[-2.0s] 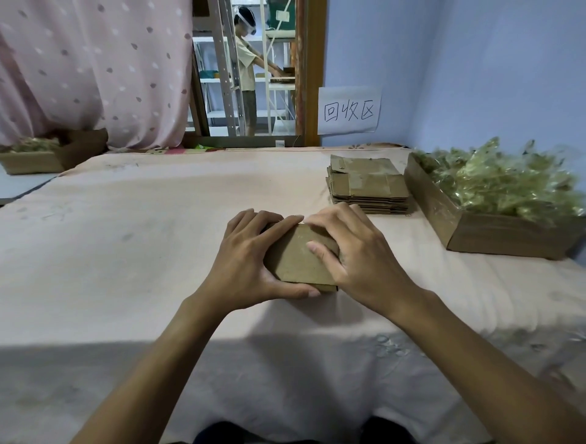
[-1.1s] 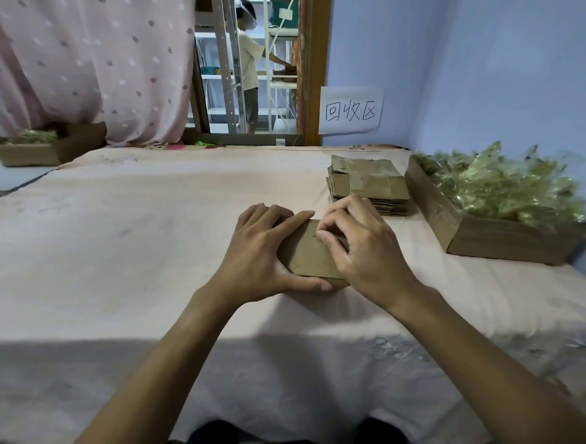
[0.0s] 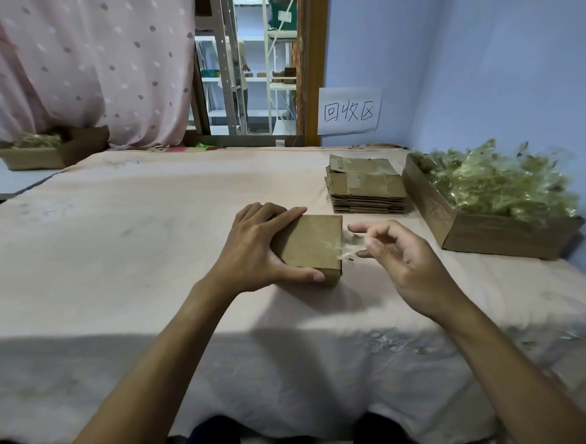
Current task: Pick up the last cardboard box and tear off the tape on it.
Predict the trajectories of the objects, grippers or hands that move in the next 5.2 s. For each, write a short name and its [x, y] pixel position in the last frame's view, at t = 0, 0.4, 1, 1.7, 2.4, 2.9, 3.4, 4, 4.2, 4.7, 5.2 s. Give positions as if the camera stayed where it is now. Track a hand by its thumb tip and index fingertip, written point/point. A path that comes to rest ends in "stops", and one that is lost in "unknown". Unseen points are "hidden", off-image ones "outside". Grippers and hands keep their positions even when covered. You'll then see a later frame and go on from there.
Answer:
small brown cardboard box: [306, 249] [302, 246] [272, 239] [225, 256] [220, 259] [224, 259] stops
strip of clear yellowish tape: [349, 246] [351, 245] [295, 225] [205, 254] [210, 258] [223, 255] [225, 237] [198, 244] [199, 244] [201, 246] [222, 239]
left hand: [319, 274]/[304, 208] [314, 271]/[298, 209] [269, 261]/[254, 206] [184, 261]/[202, 233] [175, 262]/[202, 245] [182, 252]/[208, 247] [188, 241]/[209, 251] [187, 240]/[206, 254] stops
right hand: [366, 241]/[364, 247] [372, 230]/[376, 235] [300, 213]/[298, 225] [198, 239]/[207, 252] [216, 250]/[218, 254] [229, 247]/[233, 253] [220, 235]/[228, 217] [206, 261]/[207, 259] [209, 264]/[209, 258] [215, 268]/[214, 264] [235, 254]/[238, 256]

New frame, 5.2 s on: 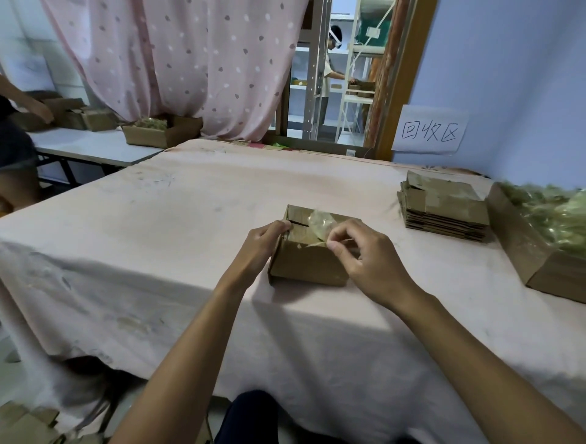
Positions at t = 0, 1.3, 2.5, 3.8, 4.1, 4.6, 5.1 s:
small brown cardboard box: [314, 245] [319, 247] [320, 254] [302, 254] [303, 253] [305, 257] [305, 258]
strip of clear yellowish tape: [320, 226] [340, 228] [357, 230] [333, 232] [337, 233] [345, 245] [343, 241]
left hand: [289, 222]/[297, 240] [286, 224]/[299, 212] [339, 263]/[323, 222] [315, 265]/[308, 222] [324, 271]/[310, 217] [324, 277]/[318, 222] [323, 275]/[317, 222]
right hand: [330, 242]/[332, 244] [348, 232]/[347, 233] [339, 231]/[362, 234] [344, 231]/[337, 233] [327, 235]/[340, 232] [352, 246]/[360, 237] [335, 256]/[328, 243]

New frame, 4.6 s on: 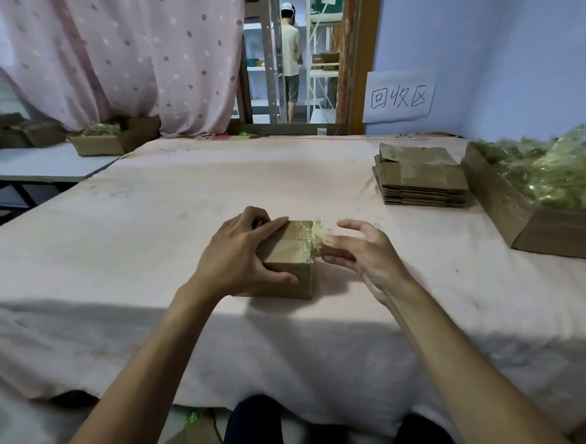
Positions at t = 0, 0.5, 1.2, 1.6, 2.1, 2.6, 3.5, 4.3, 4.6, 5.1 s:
strip of clear yellowish tape: [318, 238] [312, 236] [310, 250] [307, 248] [317, 242] [315, 237] [312, 232] [306, 231] [317, 244] [315, 233]
left hand: [297, 278]/[285, 216] [295, 276]/[284, 217] [295, 280]/[284, 218] [295, 280]/[284, 219] [295, 279]/[286, 218] [294, 276]/[284, 216] [292, 276]/[284, 215] [301, 258]/[283, 218] [295, 269]/[276, 231] [293, 269]/[275, 232]
right hand: [325, 238]/[333, 226] [306, 254]/[296, 241] [302, 273]/[302, 253] [299, 278]/[314, 255] [321, 252]/[318, 235] [326, 239]/[324, 236] [322, 221]/[321, 228] [317, 227]/[312, 229] [321, 228]/[314, 239] [314, 219]/[320, 223]

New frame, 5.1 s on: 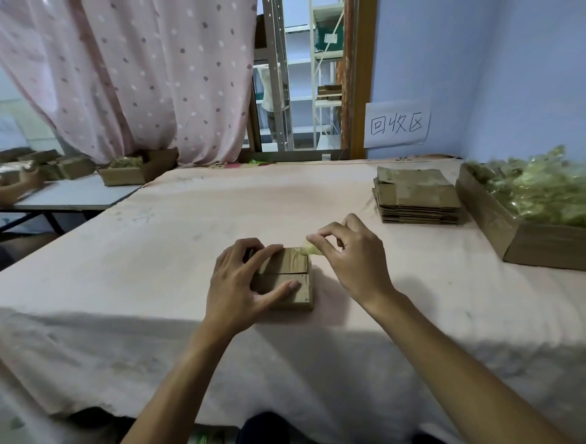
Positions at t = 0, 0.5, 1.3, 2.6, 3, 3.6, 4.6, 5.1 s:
small brown cardboard box: [274, 278] [273, 279] [274, 278] [273, 276] [273, 275] [273, 276] [494, 249] [537, 253]
strip of clear yellowish tape: [312, 248] [304, 247] [325, 231] [308, 249] [307, 246] [307, 242] outside outside
left hand: [293, 279]/[278, 248] [293, 282]/[277, 251] [291, 281]/[277, 249] [291, 273]/[280, 242] [290, 275]/[278, 238] [292, 293]/[284, 237] [535, 273]/[526, 211] [585, 280]/[571, 226]
right hand: [311, 235]/[317, 239] [303, 257]/[299, 231] [325, 220]/[322, 229] [309, 260]/[305, 243] [299, 253]/[301, 236] [315, 240]/[307, 234] outside outside

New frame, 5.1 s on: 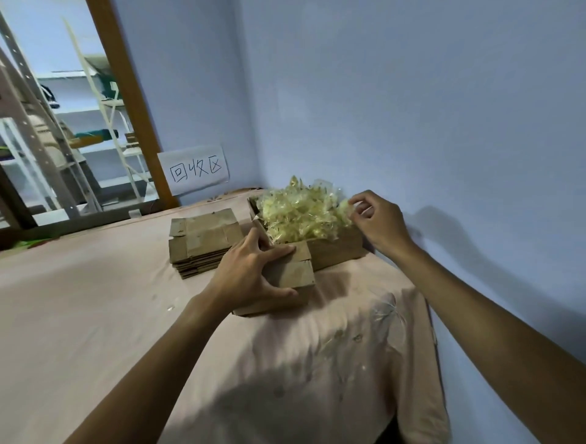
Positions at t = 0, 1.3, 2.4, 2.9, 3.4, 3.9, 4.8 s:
small brown cardboard box: [273, 279] [262, 277] [102, 319] [121, 319] [132, 312] [135, 311] [138, 316]
strip of clear yellowish tape: [346, 211] [325, 197] hidden hidden hidden hidden hidden
left hand: [298, 292]/[292, 246] [283, 293]/[277, 248] [121, 347]/[106, 275] [117, 352]/[99, 292] [138, 349]/[98, 316] [137, 356]/[108, 320] [128, 358]/[103, 319]
right hand: [351, 215]/[350, 207] [326, 196]/[329, 205] [149, 326]/[137, 257] [159, 337]/[145, 277] [182, 329]/[162, 280] [166, 339]/[170, 290] [185, 321]/[175, 289]

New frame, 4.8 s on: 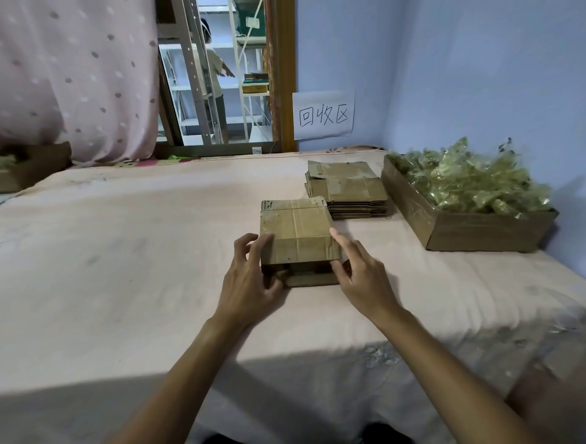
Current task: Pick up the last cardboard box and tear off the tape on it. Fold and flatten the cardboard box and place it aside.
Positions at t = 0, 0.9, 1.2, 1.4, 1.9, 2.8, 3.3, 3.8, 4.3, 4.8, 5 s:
small brown cardboard box: [299, 243] [298, 244] [297, 244] [299, 243] [300, 243] [299, 243] [301, 243] [296, 246] [310, 251] [318, 257] [319, 256]
left hand: [287, 277]/[271, 236] [287, 278]/[264, 223] [289, 275]/[265, 226] [285, 271]/[266, 227] [286, 261]/[266, 232] [259, 258]/[262, 221] [276, 207]/[277, 204] [267, 210]/[265, 209] [262, 252]/[265, 249] [249, 259]/[262, 222] [259, 262]/[266, 221]
right hand: [335, 261]/[334, 228] [310, 243]/[328, 216] [318, 251]/[325, 219] [337, 252]/[326, 223] [339, 250]/[324, 223] [323, 246]/[336, 204] [320, 219]/[321, 235] [278, 259]/[292, 243] [330, 246]/[327, 243] [316, 264]/[313, 253] [317, 267]/[314, 256]

